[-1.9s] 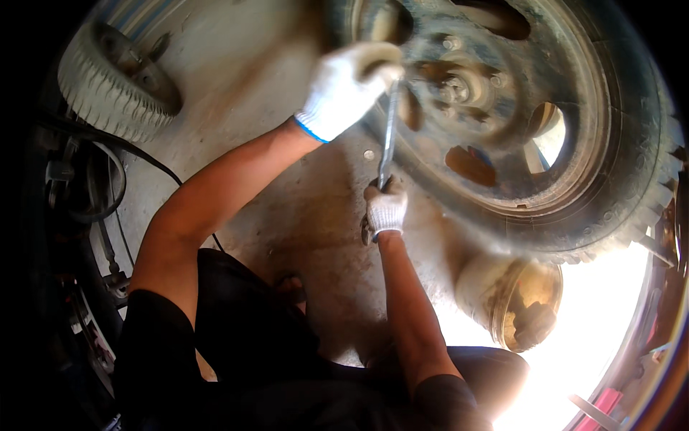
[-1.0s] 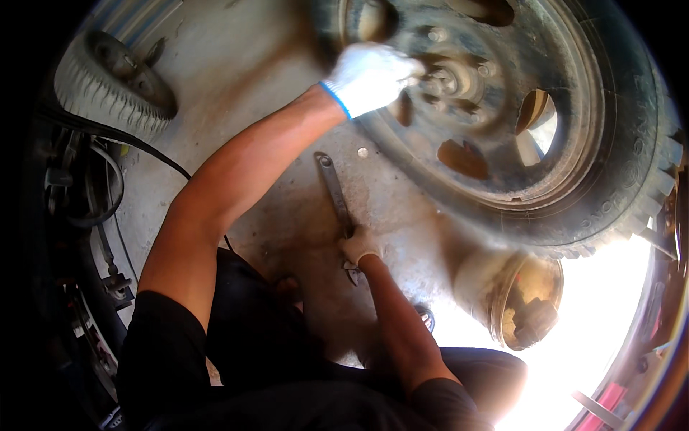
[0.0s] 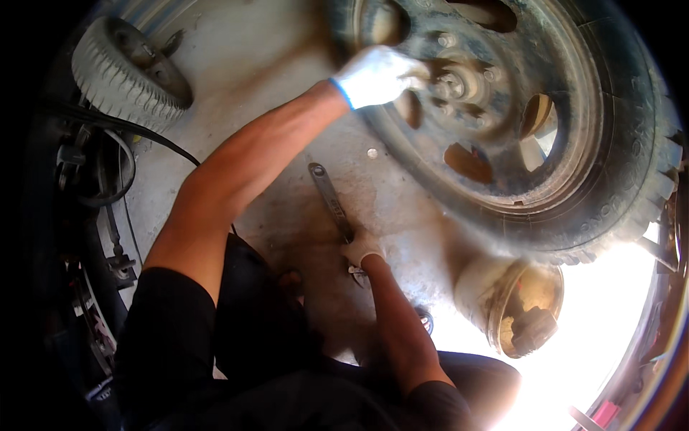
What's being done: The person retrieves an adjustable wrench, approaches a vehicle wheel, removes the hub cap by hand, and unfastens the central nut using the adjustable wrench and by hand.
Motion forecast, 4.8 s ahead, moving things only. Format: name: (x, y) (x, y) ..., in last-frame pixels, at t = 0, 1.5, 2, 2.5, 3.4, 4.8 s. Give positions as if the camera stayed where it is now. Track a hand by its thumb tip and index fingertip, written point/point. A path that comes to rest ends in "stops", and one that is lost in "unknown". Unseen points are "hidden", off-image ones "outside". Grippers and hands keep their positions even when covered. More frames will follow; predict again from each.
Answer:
large adjustable wrench: (341, 223) (338, 216) (334, 230) (343, 207) (368, 212) (374, 211)
small metal cotter pin: hidden hidden (315, 139) (334, 183) hidden (325, 140)
left hand: (416, 80)/(423, 73) (292, 148)/(289, 143) (309, 143)/(310, 139) (323, 187)/(319, 185) (355, 204)/(355, 210) (315, 144)/(315, 138)
right hand: (346, 246)/(352, 221) (346, 228)/(346, 218) (345, 242)/(346, 238) (359, 211)/(357, 206) (375, 173)/(362, 178) (361, 186)/(373, 205)

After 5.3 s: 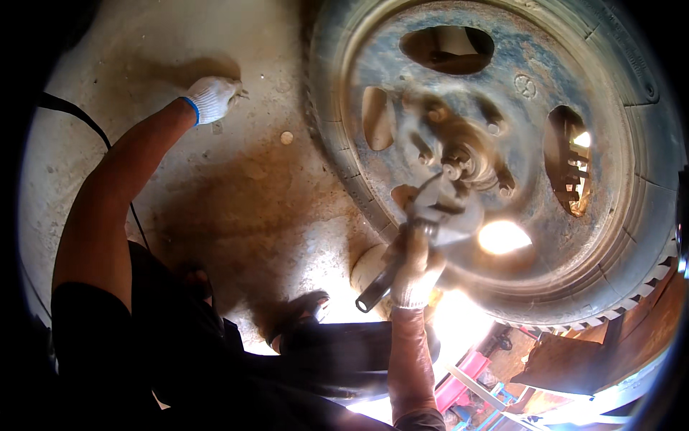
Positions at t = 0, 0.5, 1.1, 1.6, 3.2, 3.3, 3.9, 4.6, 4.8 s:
large adjustable wrench: (413, 239) (408, 222) (380, 173) (379, 167) (386, 177) (382, 182) (386, 168) (385, 170) (381, 165)
small metal cotter pin: (243, 95) (242, 94) (241, 95) (241, 94) (235, 83) (234, 82) (231, 82) stops
castellated axle nut: (456, 165) (456, 165) (452, 168) (451, 166) (446, 141) (447, 141) (438, 135) (437, 132) (431, 127)
left hand: (234, 97)/(231, 93) (232, 97)/(230, 91) (234, 97)/(234, 90) (233, 95)/(232, 88) (225, 85)/(226, 80) (225, 85)/(226, 80) (223, 84)/(219, 80) (226, 85)/(222, 81) (220, 86)/(217, 82)
right hand: (416, 228)/(398, 235) (413, 210)/(399, 213) (401, 165)/(380, 161) (406, 156)/(378, 157) (379, 160)/(375, 170) (381, 167)/(372, 177) (406, 142)/(388, 141) (335, 189)/(330, 190) (332, 185)/(328, 201)

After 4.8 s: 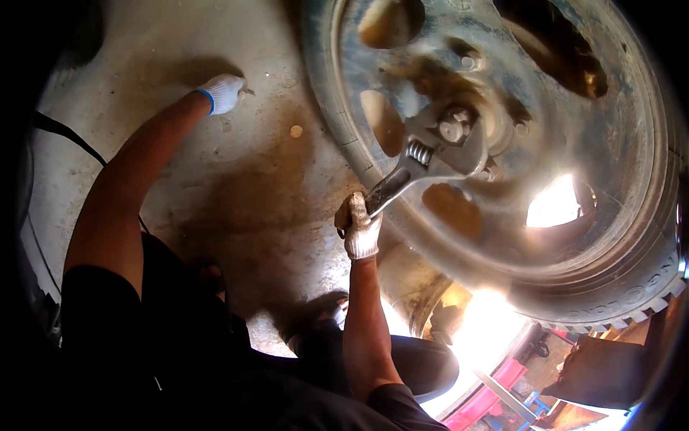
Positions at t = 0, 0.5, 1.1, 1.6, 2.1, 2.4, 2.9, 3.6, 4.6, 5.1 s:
large adjustable wrench: (406, 170) (394, 177) (401, 175) (400, 178) (430, 229) (453, 232) (469, 243) (467, 219) (443, 207) (449, 220)
small metal cotter pin: (249, 92) (229, 107) (241, 113) (247, 114) (245, 116) (251, 114) (249, 115) (250, 116) (250, 117) (254, 112)
castellated axle nut: (455, 125) (430, 104) (436, 107) (449, 122) (452, 123) (461, 136) (468, 139) (464, 141) (458, 136) (465, 143)
left hand: (241, 95)/(239, 92) (226, 108)/(224, 103) (232, 113)/(229, 105) (233, 116)/(232, 111) (233, 116)/(230, 110) (234, 117)/(230, 116) (235, 118)/(231, 120) (235, 120)/(231, 119) (236, 118)/(234, 117) (234, 120)/(232, 114)
right hand: (354, 192)/(350, 209) (350, 200)/(349, 214) (356, 210)/(355, 216) (349, 198)/(349, 210) (391, 267)/(390, 279) (412, 291)/(423, 307) (428, 317)/(432, 332) (440, 277)/(439, 284) (408, 248)/(405, 254) (404, 252)/(409, 244)

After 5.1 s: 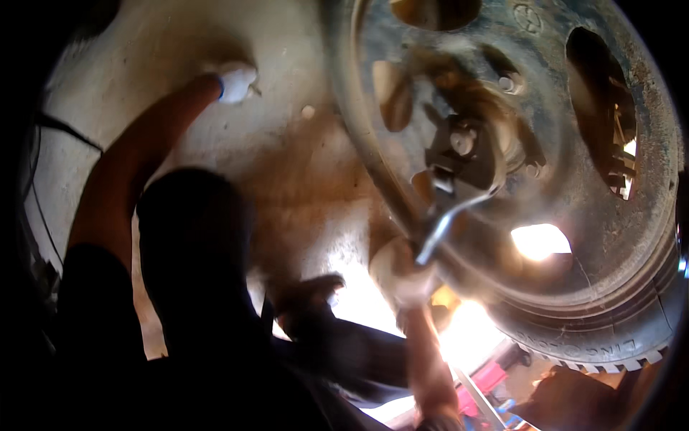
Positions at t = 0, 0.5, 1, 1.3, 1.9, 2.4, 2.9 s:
large adjustable wrench: (441, 213) (413, 191) (420, 205) (424, 212) (437, 221) (398, 181) (424, 191)
small metal cotter pin: (256, 92) (233, 107) stops
castellated axle nut: (464, 138) (433, 115) (437, 135) (433, 138) (435, 144) (428, 126) (479, 147)
left hand: (236, 100)/(234, 93) (225, 111)/(225, 104) (229, 108)/(227, 106) (228, 110)/(225, 103) (228, 112)/(223, 106) (226, 110)/(225, 107) (229, 110)/(230, 107)
right hand: (393, 241)/(400, 233) (376, 224)/(378, 220) (386, 238)/(387, 233) (393, 249)/(399, 242) (405, 266)/(408, 260) (364, 203)/(365, 200) (372, 201)/(369, 203)

